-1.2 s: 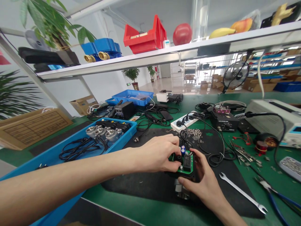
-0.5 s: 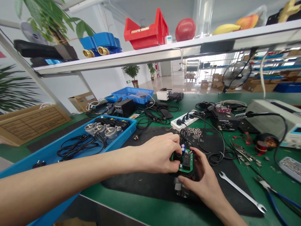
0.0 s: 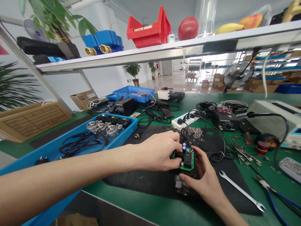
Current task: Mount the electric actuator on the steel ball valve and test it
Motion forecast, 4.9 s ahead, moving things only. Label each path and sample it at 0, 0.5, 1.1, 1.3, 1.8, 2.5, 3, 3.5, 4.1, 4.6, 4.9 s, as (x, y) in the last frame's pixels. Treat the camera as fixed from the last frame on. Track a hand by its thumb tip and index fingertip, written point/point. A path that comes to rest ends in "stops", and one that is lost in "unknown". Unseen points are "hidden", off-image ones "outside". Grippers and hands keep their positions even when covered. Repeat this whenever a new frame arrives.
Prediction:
steel ball valve with black actuator and green circuit board: (184, 172) (185, 173) (184, 162) (184, 161) (184, 160) (185, 161) (185, 160) (185, 159) (186, 156) (188, 154) (188, 154)
left hand: (179, 160)/(177, 159) (183, 161)/(180, 158) (182, 147)/(177, 149) (183, 145)/(179, 147) (187, 142)/(181, 145) (186, 142)/(184, 145) (187, 141)/(182, 144) (182, 126)/(179, 128) (180, 122)/(179, 118) stops
right hand: (182, 174)/(191, 148) (182, 174)/(192, 148) (184, 156)/(190, 140) (184, 155)/(190, 140) (185, 157)/(191, 140) (185, 156)/(191, 140) (185, 156)/(192, 140) (185, 155)/(192, 140) (186, 148)/(192, 139) (189, 148)/(193, 140) (189, 149)/(194, 140)

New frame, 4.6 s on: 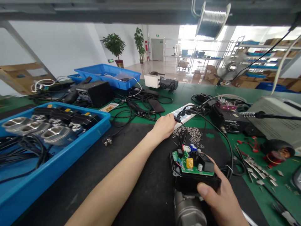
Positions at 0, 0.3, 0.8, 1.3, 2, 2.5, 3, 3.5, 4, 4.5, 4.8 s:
steel ball valve with black actuator and green circuit board: (192, 186) (191, 187) (193, 188) (194, 193) (195, 192) (191, 185) (186, 193) (182, 195) (180, 197) (184, 202) (180, 188)
black power plug with cord: (176, 119) (175, 117) (173, 115) (174, 116) (178, 118) (178, 118) (178, 118) (176, 118) (171, 118) (170, 121) (168, 120)
left hand: (176, 124)/(174, 119) (177, 121)/(172, 117) (177, 118)/(171, 117) (177, 120)/(173, 116) (189, 131)/(189, 130) (186, 172)/(180, 147) (184, 183)/(179, 154) (182, 206)/(174, 159) (183, 214)/(175, 158) (185, 224)/(177, 159) (175, 197)/(170, 150)
right hand: (196, 183)/(196, 155) (196, 183)/(197, 156) (197, 183)/(199, 157) (198, 190)/(200, 157) (198, 187)/(200, 157) (196, 174)/(195, 153) (234, 159)/(208, 148) (175, 117)/(181, 118) (171, 119)/(178, 116) stops

